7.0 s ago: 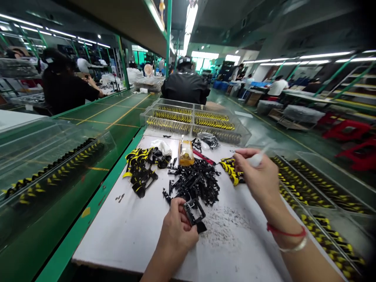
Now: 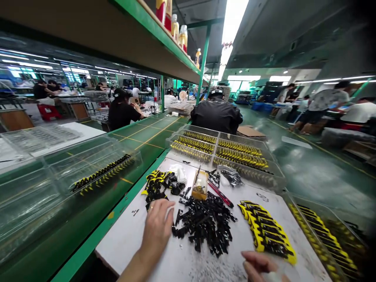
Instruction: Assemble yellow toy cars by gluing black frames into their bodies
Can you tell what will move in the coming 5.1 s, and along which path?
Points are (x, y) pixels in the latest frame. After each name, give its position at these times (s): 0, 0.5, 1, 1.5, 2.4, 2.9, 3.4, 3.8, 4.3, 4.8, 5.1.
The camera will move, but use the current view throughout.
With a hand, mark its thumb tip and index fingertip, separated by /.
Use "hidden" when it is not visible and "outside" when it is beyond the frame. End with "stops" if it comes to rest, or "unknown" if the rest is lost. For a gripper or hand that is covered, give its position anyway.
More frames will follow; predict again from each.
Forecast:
small white glue bottle: hidden hidden (194, 274) outside (233, 253) (228, 275) outside outside outside outside outside
yellow and black toy car body: hidden (153, 200) (165, 227) (192, 273) (171, 251) (194, 263) (194, 257) (194, 259) (200, 263) (201, 266) (200, 263)
black plastic frame piece: hidden hidden hidden hidden (215, 246) outside (206, 268) (204, 269) outside (199, 277) (199, 272)
left hand: (171, 210)/(175, 204) (154, 204)/(155, 203) (162, 219)/(158, 210) (181, 255)/(177, 241) (169, 252)/(167, 232) (195, 272)/(201, 260) (192, 263)/(194, 264) (194, 266)/(197, 268) (190, 258)/(192, 246) (191, 260)/(197, 252) (192, 263)/(197, 254)

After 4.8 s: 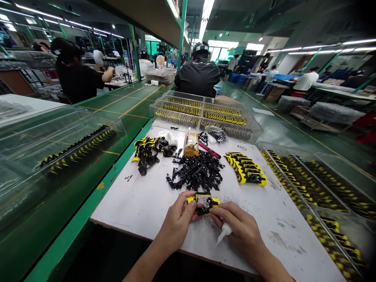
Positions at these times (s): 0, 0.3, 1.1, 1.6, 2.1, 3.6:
small white glue bottle: (226, 230) (218, 225) (216, 209) (215, 209) (215, 214) (229, 206)
left hand: (195, 200)/(197, 195) (196, 202)/(198, 196) (196, 197)/(202, 200) (197, 197)/(202, 199) (197, 198)/(202, 201) (201, 206)/(199, 198)
right hand: (217, 215)/(210, 213) (218, 213)/(208, 211) (214, 211)/(211, 208) (217, 212)/(212, 208) (218, 214)/(213, 212) (212, 207)/(211, 205)

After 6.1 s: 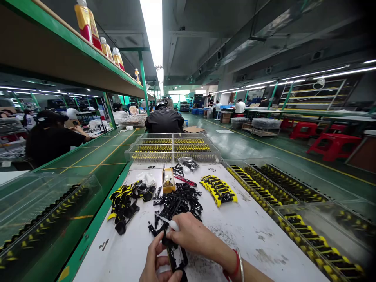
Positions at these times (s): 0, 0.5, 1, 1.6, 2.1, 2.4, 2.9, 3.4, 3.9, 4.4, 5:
small white glue bottle: (173, 225) (170, 221) (178, 208) (190, 222) (184, 229) (183, 229) (185, 229) (183, 229) (192, 220) (189, 226) (188, 227)
yellow and black toy car body: (176, 255) (170, 253) (169, 249) stops
right hand: (172, 232)/(176, 238) (167, 232)/(167, 228) (174, 214)/(171, 208) (181, 221)/(181, 219) (175, 227)/(175, 226) (175, 228)/(174, 227) (175, 227)/(176, 226) (174, 227)/(174, 226) (183, 219)/(184, 221) (180, 228)/(180, 230) (178, 229)/(179, 231)

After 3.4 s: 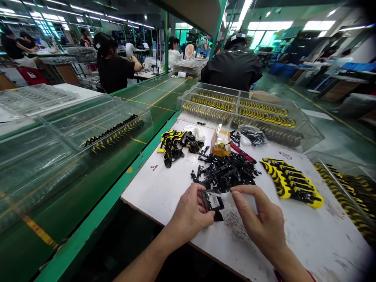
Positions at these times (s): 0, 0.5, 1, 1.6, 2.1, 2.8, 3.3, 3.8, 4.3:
small white glue bottle: (248, 201) (264, 200) (257, 203) (254, 203) (257, 194) (243, 141) (271, 177) (253, 181) (269, 185)
right hand: (235, 193)/(233, 192) (249, 192)/(247, 193) (242, 198)/(240, 199) (239, 198)/(238, 199) (263, 180)/(254, 182) (230, 141)/(231, 142) (246, 167)/(246, 167) (231, 174)/(232, 174) (241, 179)/(243, 179)

